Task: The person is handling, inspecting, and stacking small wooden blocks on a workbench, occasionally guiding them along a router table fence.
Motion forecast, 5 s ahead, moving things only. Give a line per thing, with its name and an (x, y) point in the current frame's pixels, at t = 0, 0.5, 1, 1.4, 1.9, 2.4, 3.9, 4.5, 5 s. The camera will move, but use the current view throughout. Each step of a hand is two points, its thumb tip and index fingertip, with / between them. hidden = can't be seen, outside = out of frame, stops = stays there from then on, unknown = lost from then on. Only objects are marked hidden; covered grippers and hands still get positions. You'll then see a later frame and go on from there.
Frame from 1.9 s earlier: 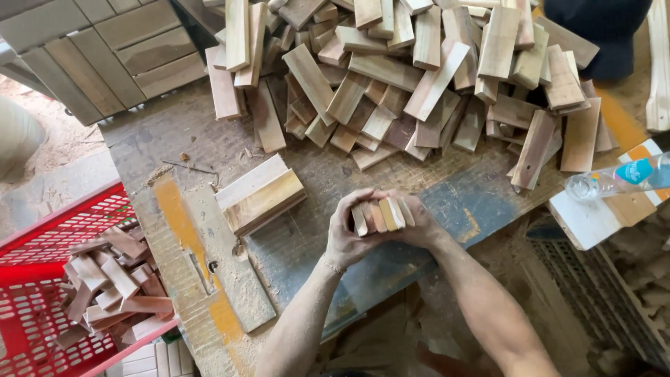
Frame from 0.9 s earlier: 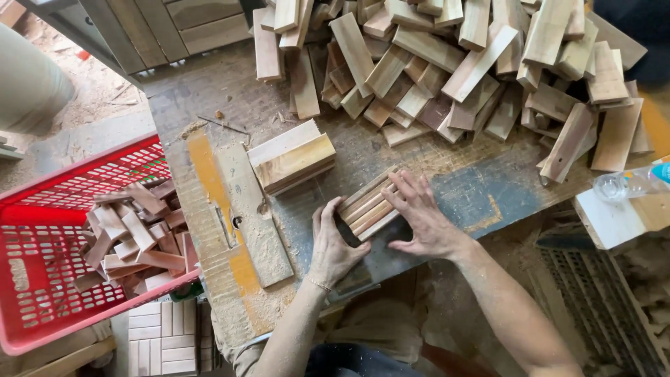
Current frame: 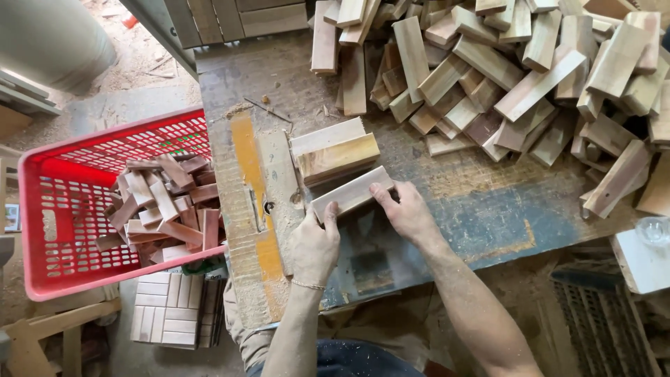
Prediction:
stack of wooden blocks with grey top: (352, 195) (344, 170) stops
stack of wooden blocks with dark brown top: hidden hidden hidden (572, 160) (609, 70) (582, 41) (460, 193) (441, 195) (350, 215)
left hand: (335, 202)/(315, 204) (325, 184)/(297, 177) (510, 151)/(502, 126) (525, 131)/(513, 93) (502, 147)/(500, 103) (550, 69)/(525, 29) (472, 231)/(465, 170) (463, 232)/(439, 170) (377, 260)/(317, 235)
right hand: (372, 187)/(382, 202) (376, 163)/(395, 155) (493, 132)/(533, 117) (540, 171)/(579, 156) (579, 93)/(627, 81) (569, 58)/(645, 40) (424, 228)/(460, 166) (415, 221)/(439, 167) (372, 205)/(353, 193)

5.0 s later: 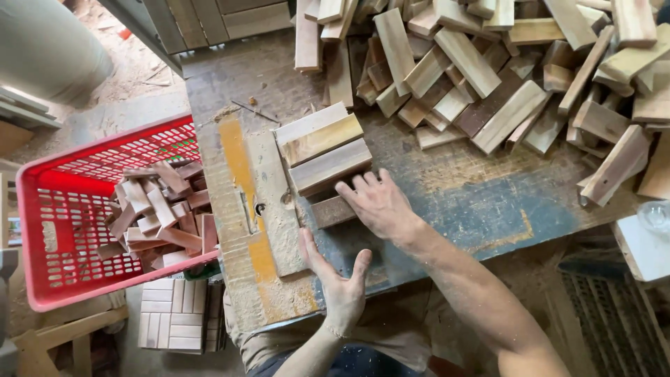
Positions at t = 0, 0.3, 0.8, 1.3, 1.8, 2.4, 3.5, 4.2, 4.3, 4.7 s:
stack of wooden blocks with dark brown top: (340, 209) (355, 205) (321, 193) stops
stack of wooden blocks with cream top: hidden hidden hidden (514, 110) (494, 107) (493, 172) (395, 227) (339, 216) stops
left hand: (366, 252)/(306, 230) (332, 230)/(333, 229) (414, 222)/(411, 198) (492, 73)/(441, 38) (501, 126)/(463, 87) (535, 194)/(501, 132) (402, 275)/(358, 223) (307, 227)/(321, 253) (321, 232)/(332, 254) (478, 229)/(479, 211)
right hand: (363, 199)/(343, 187) (380, 207)/(402, 178) (473, 134)/(510, 121) (492, 140)/(522, 119) (500, 125)/(538, 116) (482, 185)/(500, 156) (421, 225)/(411, 202) (373, 222)/(384, 189) (378, 223)/(387, 185) (575, 166)/(632, 168)

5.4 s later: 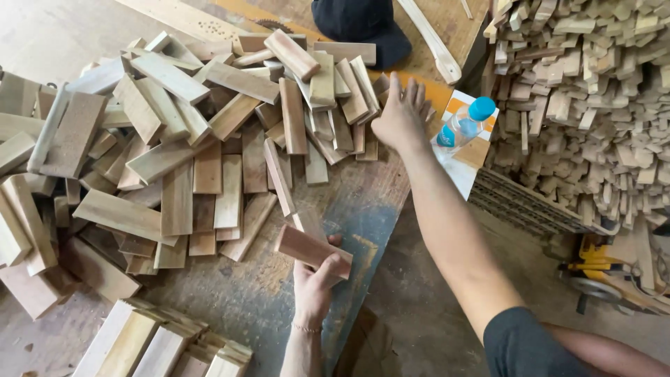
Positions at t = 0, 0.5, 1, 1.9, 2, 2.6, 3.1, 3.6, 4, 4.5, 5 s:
bunch of reddish and pale wooden blocks: (313, 249) (305, 254) (300, 238) (316, 156) (314, 165) (273, 212) (268, 236) (270, 234) (277, 253) (262, 263) (267, 273)
bunch of tan wooden blocks: hidden hidden hidden (372, 161) (365, 170) (313, 213) (311, 220) (307, 216) (310, 224) (309, 237) (302, 241)
left hand: (339, 255)/(335, 241) (328, 256)/(327, 242) (323, 240)/(315, 224) (346, 152)/(332, 124) (346, 133)/(313, 120) (300, 237)/(237, 175) (273, 268)/(242, 187) (263, 230)/(244, 195) (305, 269)/(237, 219) (253, 245)/(231, 226) (305, 287)/(241, 248)
right hand: (389, 124)/(396, 74) (380, 123)/(403, 72) (372, 63)/(398, 17) (369, 153)/(364, 136) (350, 161)/(348, 142) (301, 240)/(312, 174) (304, 249)/(316, 175) (319, 273)/(295, 199) (313, 284)/(295, 212) (313, 293)/(293, 225) (303, 284)/(282, 224)

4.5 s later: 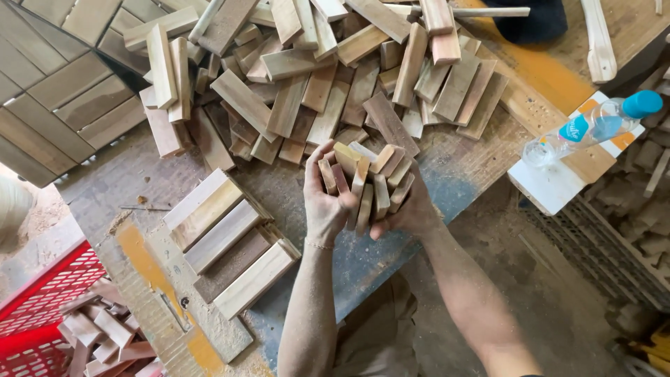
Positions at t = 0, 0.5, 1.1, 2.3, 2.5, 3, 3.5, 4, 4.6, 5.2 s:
bunch of reddish and pale wooden blocks: (348, 180) (342, 196) (345, 193) (341, 207) (341, 208) (336, 224) (326, 264) (317, 266) (327, 261) (334, 218)
bunch of tan wooden blocks: (392, 178) (382, 180) (399, 184) (386, 209) (385, 211) (392, 218) (382, 230) (380, 232) (378, 240) (391, 198)
grey wooden block: hidden hidden (341, 152) (341, 180) stops
left hand: (347, 160)/(333, 138) (370, 221)/(328, 166) (366, 187)/(335, 167) (364, 200)/(325, 174) (367, 203)/(327, 178) (367, 239)/(330, 201) (356, 279)/(325, 237) (345, 285)/(330, 254) (353, 264)/(334, 244) (354, 216)/(313, 200)
right hand: (376, 228)/(380, 163) (368, 218)/(370, 158) (366, 201)/(380, 165) (359, 222)/(377, 197) (356, 228)/(377, 197) (361, 249)/(372, 210) (365, 259)/(377, 251) (373, 258)/(382, 250) (396, 270)/(367, 233) (379, 221)/(402, 175)

